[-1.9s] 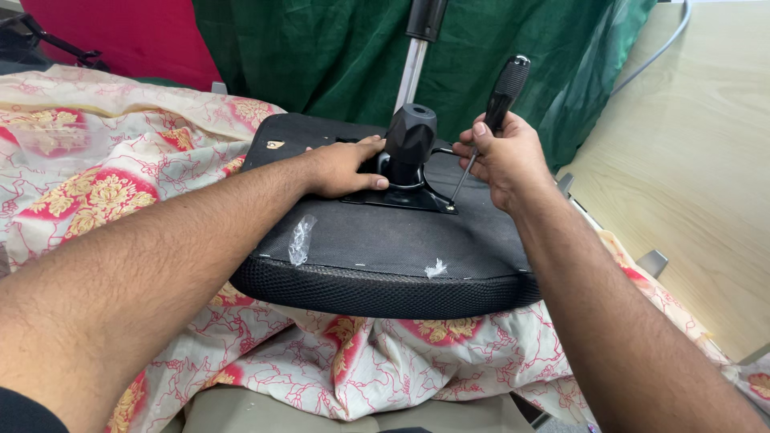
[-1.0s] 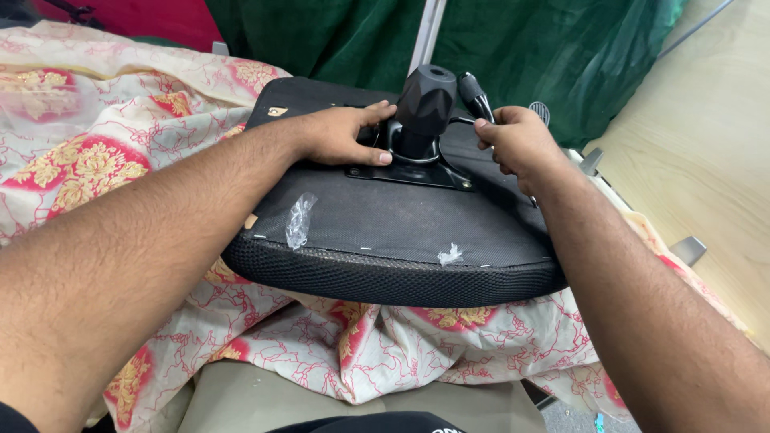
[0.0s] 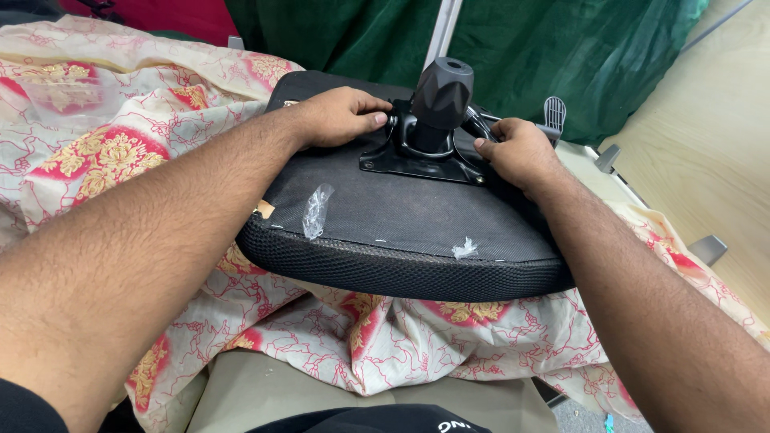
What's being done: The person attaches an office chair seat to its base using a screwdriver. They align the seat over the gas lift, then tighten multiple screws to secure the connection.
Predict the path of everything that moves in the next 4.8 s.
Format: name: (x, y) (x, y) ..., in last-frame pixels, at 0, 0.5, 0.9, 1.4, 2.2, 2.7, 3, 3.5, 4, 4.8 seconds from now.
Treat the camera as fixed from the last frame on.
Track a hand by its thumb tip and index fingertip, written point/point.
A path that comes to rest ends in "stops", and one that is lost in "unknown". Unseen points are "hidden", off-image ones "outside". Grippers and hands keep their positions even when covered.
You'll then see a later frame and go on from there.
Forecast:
black-handled screwdriver: (488, 138) (599, 105) (559, 156) (552, 159) (581, 104) (398, 127) (387, 134) (384, 136) stops
left hand: (386, 120)/(391, 105) (395, 142)/(395, 96) (391, 143)/(392, 98) (392, 144)/(392, 100) (390, 127)/(390, 96) (376, 149)/(385, 131) (371, 144)/(400, 116) (373, 147)/(400, 111) (372, 143)/(403, 103) (347, 148)/(351, 133)
right hand: (476, 143)/(488, 139) (568, 115)/(577, 114) (544, 175)/(553, 181) (541, 178)/(556, 178) (546, 106)/(548, 97) (376, 146)/(380, 121) (372, 158)/(378, 140) (359, 153)/(375, 144) (364, 154)/(374, 142) (356, 152)/(376, 141)

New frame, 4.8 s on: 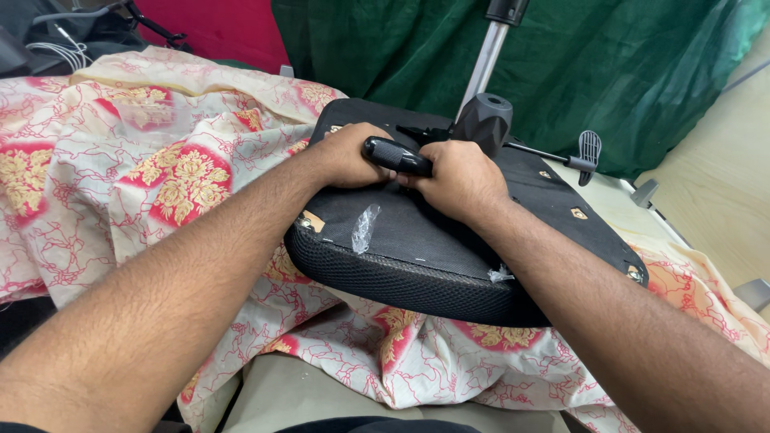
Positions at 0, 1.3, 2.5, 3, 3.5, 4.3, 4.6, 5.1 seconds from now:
black-handled screwdriver: (423, 167) (423, 170) (421, 174) (420, 170) (422, 173) (420, 174) (435, 148) (435, 80)
left hand: (392, 178)/(396, 165) (395, 191)/(400, 170) (391, 191)/(392, 168) (391, 192)/(399, 167) (395, 192)/(396, 170) (392, 192)/(396, 173) (401, 194)/(397, 180) (404, 186)/(404, 173)
right hand: (401, 182)/(419, 173) (410, 183)/(417, 170) (408, 182)/(410, 168) (398, 186)/(417, 176) (405, 182)/(410, 171) (400, 187)/(417, 179) (407, 155)/(424, 140) (440, 71)/(432, 58)

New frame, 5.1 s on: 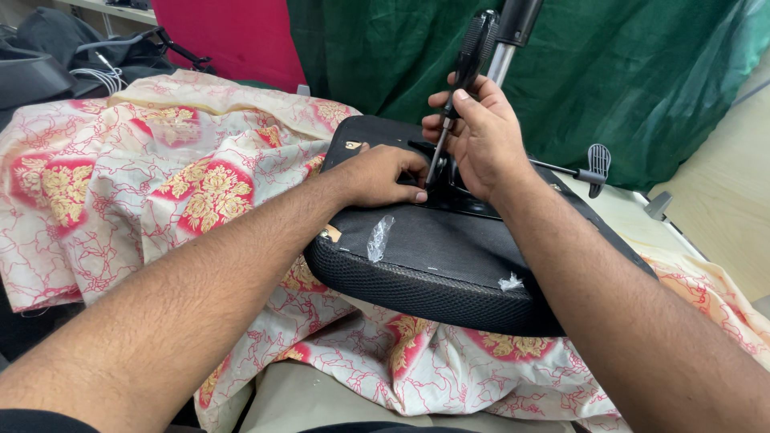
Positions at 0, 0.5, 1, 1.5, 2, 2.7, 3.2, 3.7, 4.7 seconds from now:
black-handled screwdriver: (455, 101) (463, 101) (460, 103) (463, 103) (461, 105) (448, 114) stops
right hand: (460, 93)/(452, 80) (460, 94)/(470, 76) (452, 97)/(466, 77) (457, 97)/(472, 77) (462, 97)/(464, 79) (467, 90)/(438, 84) (449, 90)/(435, 86) (446, 92)/(436, 86) (430, 94)/(437, 92)

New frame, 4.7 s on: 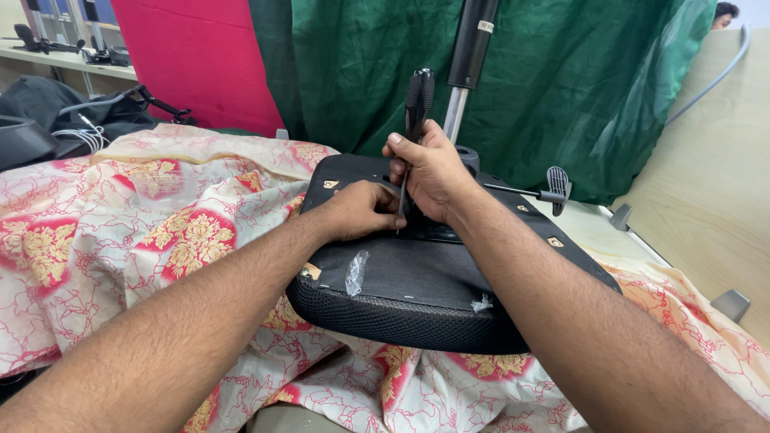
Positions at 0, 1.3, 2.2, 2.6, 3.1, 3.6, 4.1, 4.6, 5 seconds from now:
right hand: (393, 131)/(399, 128) (395, 130)/(398, 122) (407, 127)/(400, 125) (414, 121)/(400, 118) (411, 125)/(394, 118) (406, 128)/(393, 123) (408, 125)/(396, 125) (414, 120)/(392, 125) (415, 119)/(396, 126)

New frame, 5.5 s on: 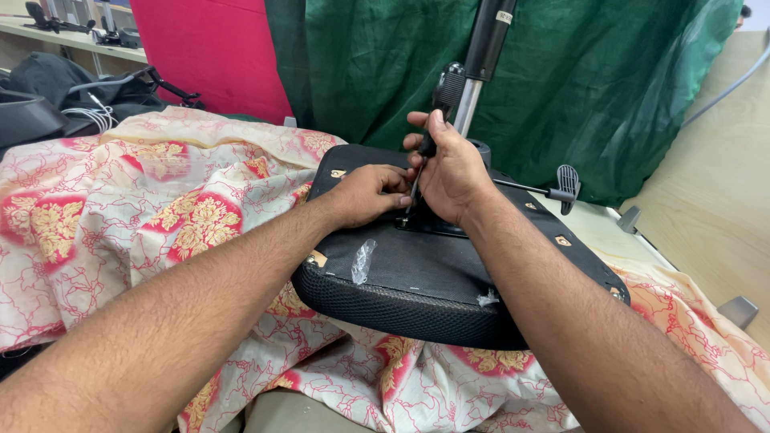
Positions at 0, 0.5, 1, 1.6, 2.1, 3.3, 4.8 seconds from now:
left hand: (408, 202)/(405, 202) (414, 208)/(409, 207) (412, 206)/(411, 198) (415, 205)/(415, 203) (421, 207)/(422, 198) (412, 217)/(407, 209) (411, 212)/(411, 215)
right hand: (433, 114)/(414, 120) (405, 125)/(411, 126) (411, 119)/(414, 126) (405, 123)/(409, 129) (420, 123)/(412, 133) (412, 137)/(413, 136) (433, 135)/(408, 138)

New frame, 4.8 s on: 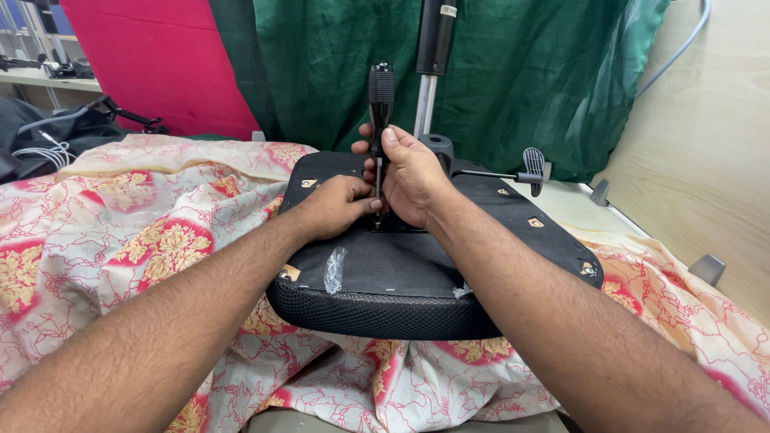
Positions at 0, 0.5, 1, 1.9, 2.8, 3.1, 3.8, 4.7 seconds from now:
left hand: (380, 204)/(381, 207) (379, 203)/(379, 205) (381, 207)/(374, 213) (382, 206)/(379, 211) (378, 210)/(366, 210) (381, 212)/(372, 209) (381, 221)/(370, 211) (380, 209)/(376, 209)
right hand: (390, 124)/(366, 130) (399, 121)/(367, 131) (369, 131)/(373, 132) (381, 127)/(368, 130) (391, 131)/(365, 128) (376, 135)/(365, 136) (371, 135)/(369, 137) (387, 122)/(364, 132)

